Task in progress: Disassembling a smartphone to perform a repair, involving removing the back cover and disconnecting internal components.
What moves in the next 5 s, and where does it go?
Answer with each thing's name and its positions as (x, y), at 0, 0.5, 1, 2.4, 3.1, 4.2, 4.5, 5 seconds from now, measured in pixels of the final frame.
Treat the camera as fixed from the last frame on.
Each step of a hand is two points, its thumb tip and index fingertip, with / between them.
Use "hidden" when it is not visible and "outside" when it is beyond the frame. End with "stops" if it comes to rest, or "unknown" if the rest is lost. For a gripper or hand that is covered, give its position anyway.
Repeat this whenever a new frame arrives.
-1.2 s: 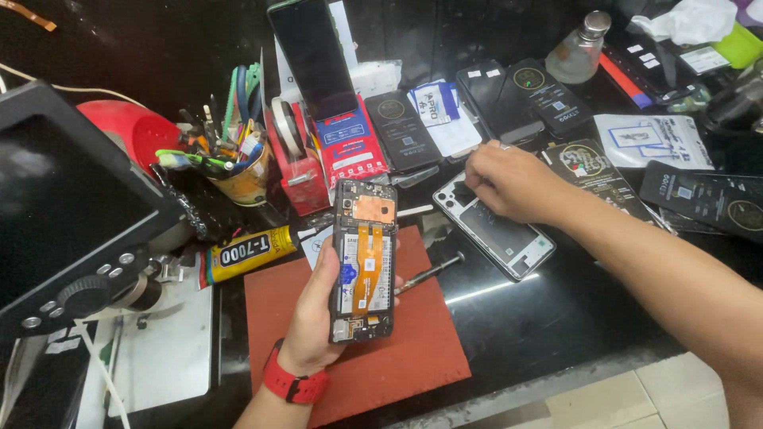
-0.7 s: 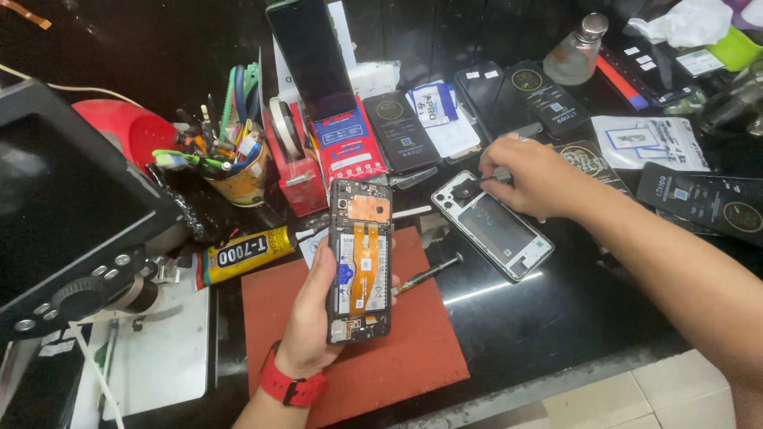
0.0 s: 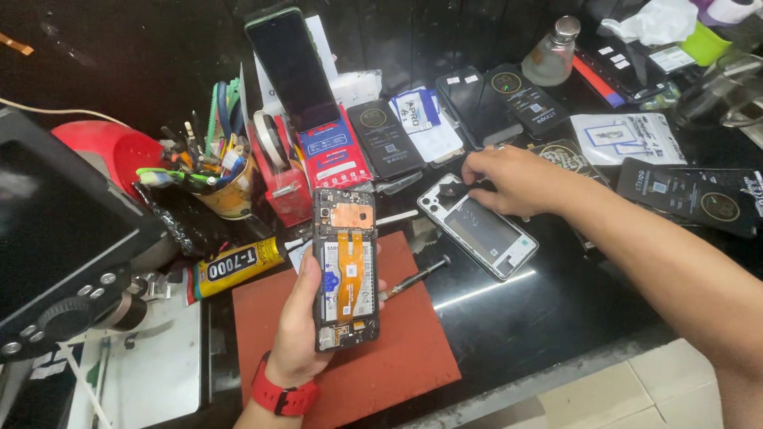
opened smartphone with exposed battery and orange flex cable: (346, 269) (334, 264) (299, 259) (301, 258) (317, 266) (339, 269) (334, 267) (334, 264)
left hand: (312, 259)/(347, 232) (295, 258)/(335, 226) (256, 260)/(295, 221) (258, 262)/(300, 220) (276, 275)/(312, 229) (298, 267)/(340, 231) (288, 267)/(346, 233) (287, 266)/(342, 226)
right hand: (475, 196)/(472, 182) (460, 177)/(459, 160) (396, 151)/(396, 135) (408, 159)/(404, 142) (384, 266)/(383, 263) (395, 195)/(396, 194) (470, 234)/(469, 230) (471, 226)/(466, 217)

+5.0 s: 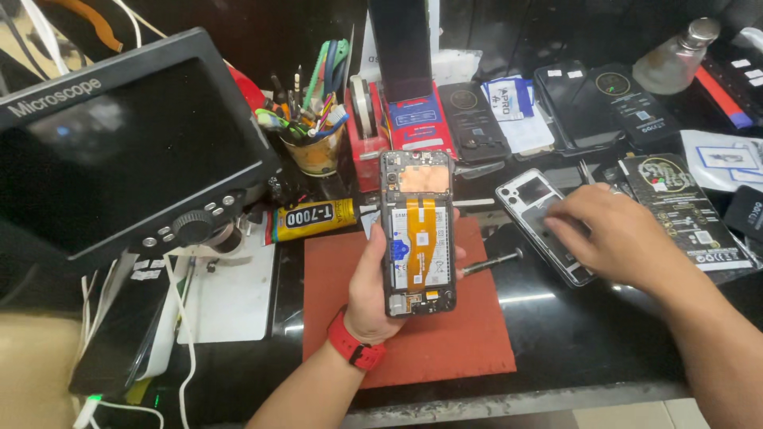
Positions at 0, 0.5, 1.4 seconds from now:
left hand: (376, 226)/(431, 199) (378, 231)/(431, 202) (368, 230)/(415, 198)
right hand: (554, 226)/(548, 216) (430, 311)/(452, 288) (461, 263)/(457, 285)

